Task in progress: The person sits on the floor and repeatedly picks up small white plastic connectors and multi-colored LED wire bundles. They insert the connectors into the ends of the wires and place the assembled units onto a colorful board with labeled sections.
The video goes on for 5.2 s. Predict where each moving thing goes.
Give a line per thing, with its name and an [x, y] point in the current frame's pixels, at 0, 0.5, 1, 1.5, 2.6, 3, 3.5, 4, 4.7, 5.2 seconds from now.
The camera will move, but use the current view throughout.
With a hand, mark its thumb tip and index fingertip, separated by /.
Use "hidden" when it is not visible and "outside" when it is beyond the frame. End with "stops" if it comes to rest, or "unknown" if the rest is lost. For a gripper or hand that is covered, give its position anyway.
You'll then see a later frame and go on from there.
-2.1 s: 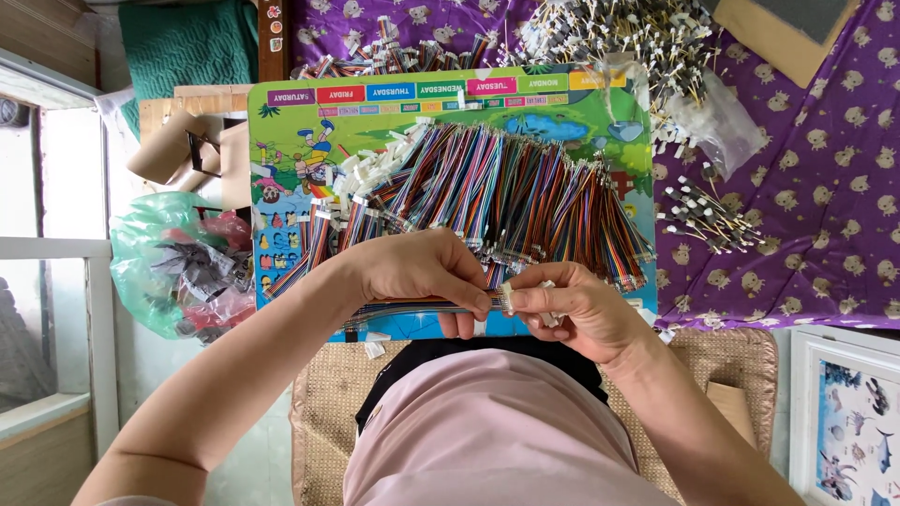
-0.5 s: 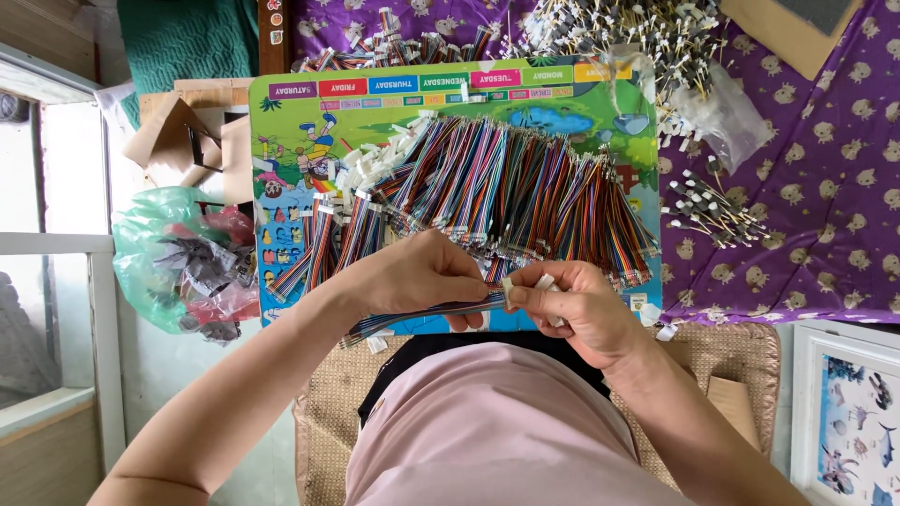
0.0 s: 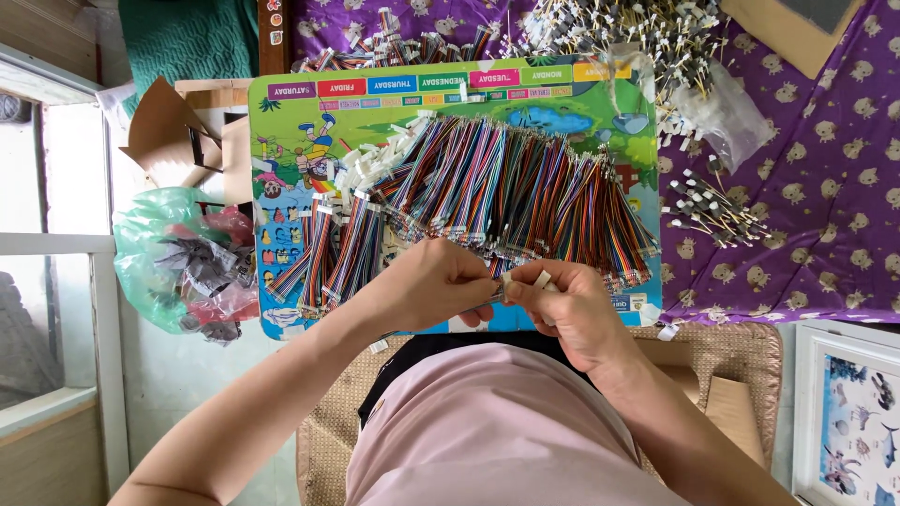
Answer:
multicolored wire bundle: [439, 302] [425, 318] [391, 363] [477, 324] [520, 297] [511, 295] [503, 309] [490, 316] [482, 309] [475, 309]
handful of white connectors: [546, 292] [495, 286] hidden hidden [559, 285] [556, 288] [558, 310] [553, 313] [539, 301] [540, 300]
white plastic connector: [506, 287] [464, 301] [418, 330] hidden [539, 289] [536, 291] [531, 298] [522, 301] [512, 298] [510, 299]
left hand: [495, 287]/[496, 314] [438, 306]/[440, 328] [391, 333]/[393, 354] [466, 299]/[450, 319] [511, 283]/[505, 292] [495, 276]/[493, 287] [511, 285]/[487, 297] [501, 289]/[474, 305] [486, 290]/[477, 302] [483, 294]/[475, 306]
right hand: [510, 291]/[509, 286] [456, 299]/[457, 294] [413, 331]/[412, 333] [488, 301]/[489, 310] [522, 288]/[521, 290] [519, 290]/[520, 291] [518, 297]/[516, 294] [514, 297]/[511, 297] [502, 298]/[500, 296] [500, 296]/[498, 293]

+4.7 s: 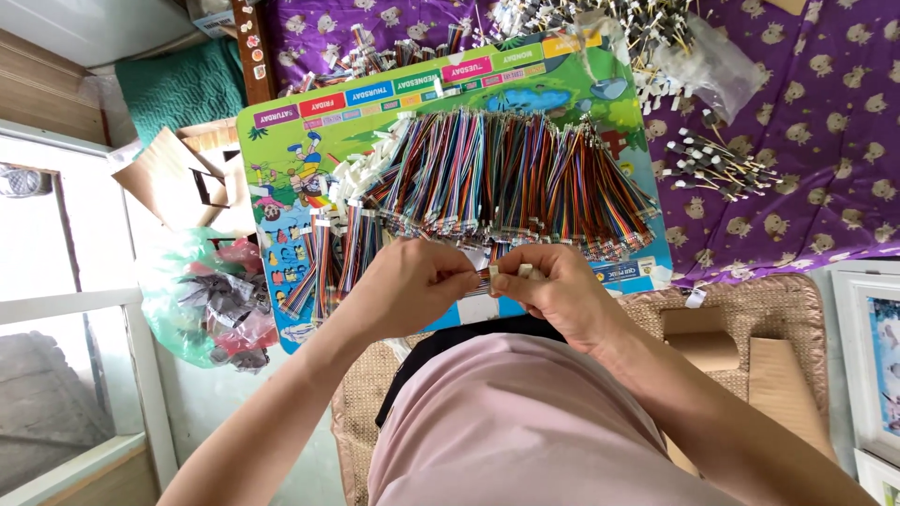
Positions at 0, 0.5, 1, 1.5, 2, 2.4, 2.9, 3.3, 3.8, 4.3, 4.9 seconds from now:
multicolored wire bundle: [450, 290] [436, 287] [440, 288] [440, 293] [443, 296] [426, 292] [292, 249] stops
multicolored wire bundle: hidden hidden hidden hidden hidden hidden hidden [467, 178] [475, 199] [458, 288] [447, 309]
handful of white connectors: [530, 280] [529, 278] [532, 285] [532, 289] [535, 287] [526, 288] [547, 258] [504, 259] [520, 256] [541, 252] hidden
white plastic connector: [494, 278] [491, 279] [490, 278] [490, 283] [492, 285] [484, 284] [409, 240] [352, 207] stops
left hand: [473, 277]/[467, 290] [470, 281]/[466, 294] [470, 285]/[468, 297] [474, 280]/[473, 304] [477, 284]/[473, 297] [474, 293]/[468, 295] [400, 215]/[392, 196] [461, 227]/[461, 228] [494, 247]/[504, 257] [493, 239]/[496, 251] [498, 260]/[496, 270]
right hand: [492, 283]/[490, 281] [489, 280]/[487, 278] [493, 281]/[490, 271] [493, 283]/[489, 277] [494, 286]/[491, 281] [488, 286]/[486, 283] [531, 214]/[506, 233] [482, 215]/[464, 248] [483, 281]/[497, 299] [509, 214]/[512, 253] [480, 231]/[486, 259]

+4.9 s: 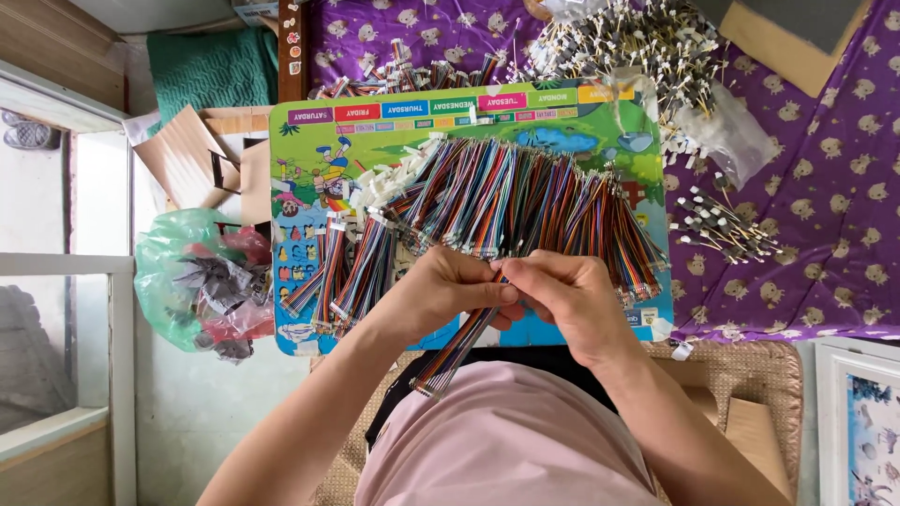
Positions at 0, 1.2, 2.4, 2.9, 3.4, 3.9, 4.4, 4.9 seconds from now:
multicolored wire bundle: [464, 335] [445, 335] [424, 327] [426, 329] [424, 330] [432, 335] [446, 325] [458, 318]
handful of white connectors: hidden [549, 324] [567, 329] [568, 331] [563, 334] [553, 309] stops
white plastic connector: hidden [513, 299] [513, 312] [514, 312] [509, 312] [508, 303] [502, 312] [495, 303]
left hand: [520, 295]/[517, 303] [503, 315]/[505, 324] [495, 326]/[496, 330] [495, 329]/[499, 330] [494, 333]/[499, 331] [500, 321]/[495, 331] [492, 323]/[489, 340] [490, 312]/[476, 324]
right hand: [507, 264]/[507, 291] [518, 295]/[501, 286] [524, 309]/[511, 304] [527, 309]/[514, 304] [517, 313]/[510, 307] [505, 304]/[507, 301] stops

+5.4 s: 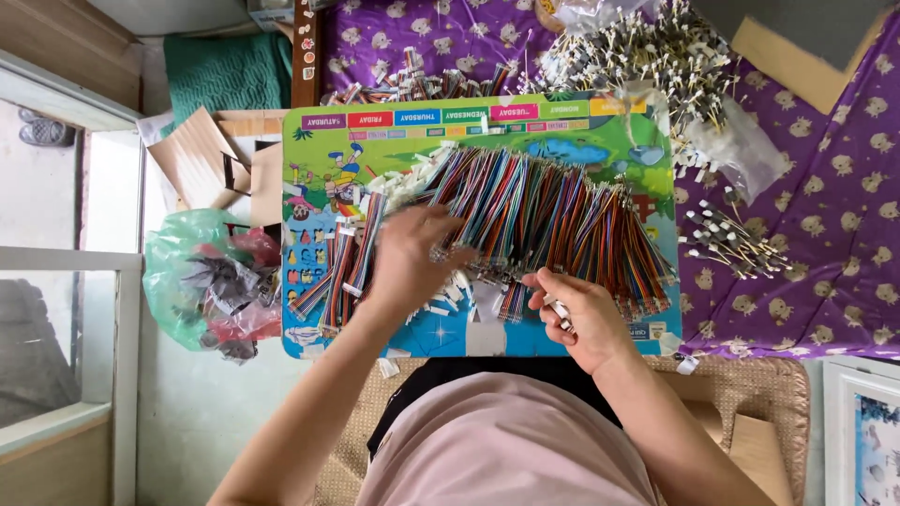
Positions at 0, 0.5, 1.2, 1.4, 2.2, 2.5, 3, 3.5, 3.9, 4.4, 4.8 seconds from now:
multicolored wire bundle: hidden [515, 247] [486, 287] [484, 337] [491, 343] [464, 351] [467, 359] [450, 360] [445, 349] [440, 344] [437, 348]
handful of white connectors: [560, 313] [551, 333] hidden hidden [571, 323] [567, 310] [572, 342] [575, 339] [585, 346] stops
left hand: [474, 248]/[463, 223] [508, 302]/[502, 270] [477, 223]/[494, 224] [532, 299]/[530, 303] [535, 299]/[536, 312] [522, 309]/[523, 314] [526, 339]/[527, 347] [520, 349]/[521, 356] [517, 345]/[512, 351] stops
right hand: [541, 273]/[528, 281] [526, 301]/[515, 312] [501, 356]/[519, 379] [539, 274]/[527, 285] [539, 264]/[532, 301] [555, 292]/[535, 280] [532, 325]/[522, 312] [528, 338]/[517, 321] [540, 333]/[526, 317] stops

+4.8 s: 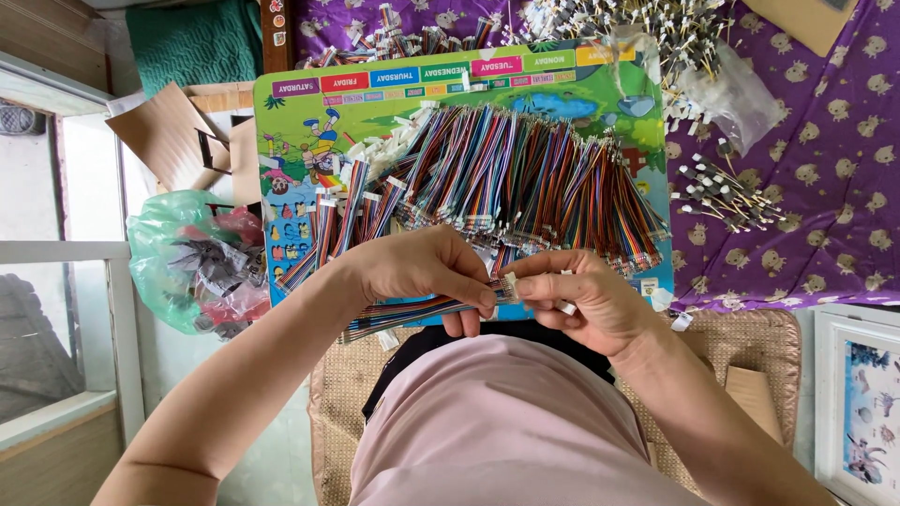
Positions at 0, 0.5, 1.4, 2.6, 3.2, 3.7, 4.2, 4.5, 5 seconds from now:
multicolored wire bundle: [419, 311] [420, 310] [428, 313] [442, 279] [356, 232] stops
multicolored wire bundle: hidden hidden hidden hidden hidden [499, 194] [492, 205] [481, 229] [484, 302]
handful of white connectors: [568, 305] [570, 307] [569, 300] hidden [575, 268] [542, 283] hidden hidden hidden
white plastic connector: [510, 285] [512, 289] [514, 297] [504, 267] [369, 192] [371, 184] stops
left hand: [494, 306]/[495, 312] [496, 306]/[497, 311] [500, 314]/[501, 317] [488, 278]/[471, 296] [363, 193]/[361, 191] [476, 204]/[469, 210] [512, 267]/[524, 267] [484, 200]/[501, 213] [534, 272]/[528, 286]
right hand: [521, 291]/[508, 273] [525, 290]/[512, 279] [513, 302]/[513, 297] [507, 272]/[504, 262] [559, 221]/[543, 230] [523, 235]/[506, 249] [506, 283]/[502, 297] [504, 303]/[504, 319] [537, 219]/[544, 265]

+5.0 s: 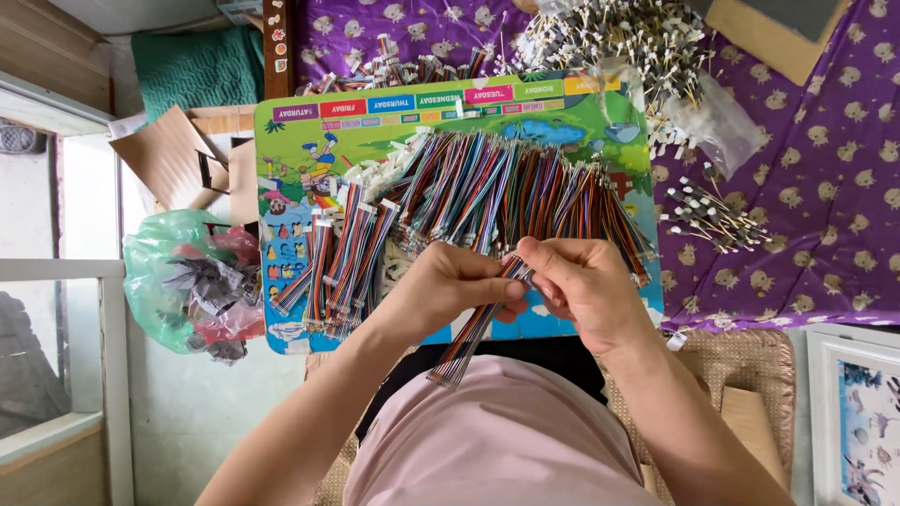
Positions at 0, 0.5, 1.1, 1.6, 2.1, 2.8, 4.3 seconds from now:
multicolored wire bundle: [475, 320] [459, 323] [456, 318] [457, 320] [452, 323] [445, 337] [422, 330]
handful of white connectors: hidden [550, 303] [556, 310] [556, 307] [551, 296] [554, 325] [561, 324]
white plastic connector: hidden hidden hidden hidden [530, 278] [515, 293] [510, 305]
left hand: [523, 291]/[517, 305] [506, 292]/[503, 298] [503, 271]/[506, 284] [505, 274]/[508, 285] [504, 274]/[510, 280] [507, 314]/[511, 318] [494, 326]/[497, 328]
right hand: [526, 240]/[533, 284] [520, 239]/[523, 299] [523, 255]/[515, 275] [537, 254]/[514, 262] [536, 276]/[513, 261] [519, 296]/[499, 291] [527, 311]/[514, 298]

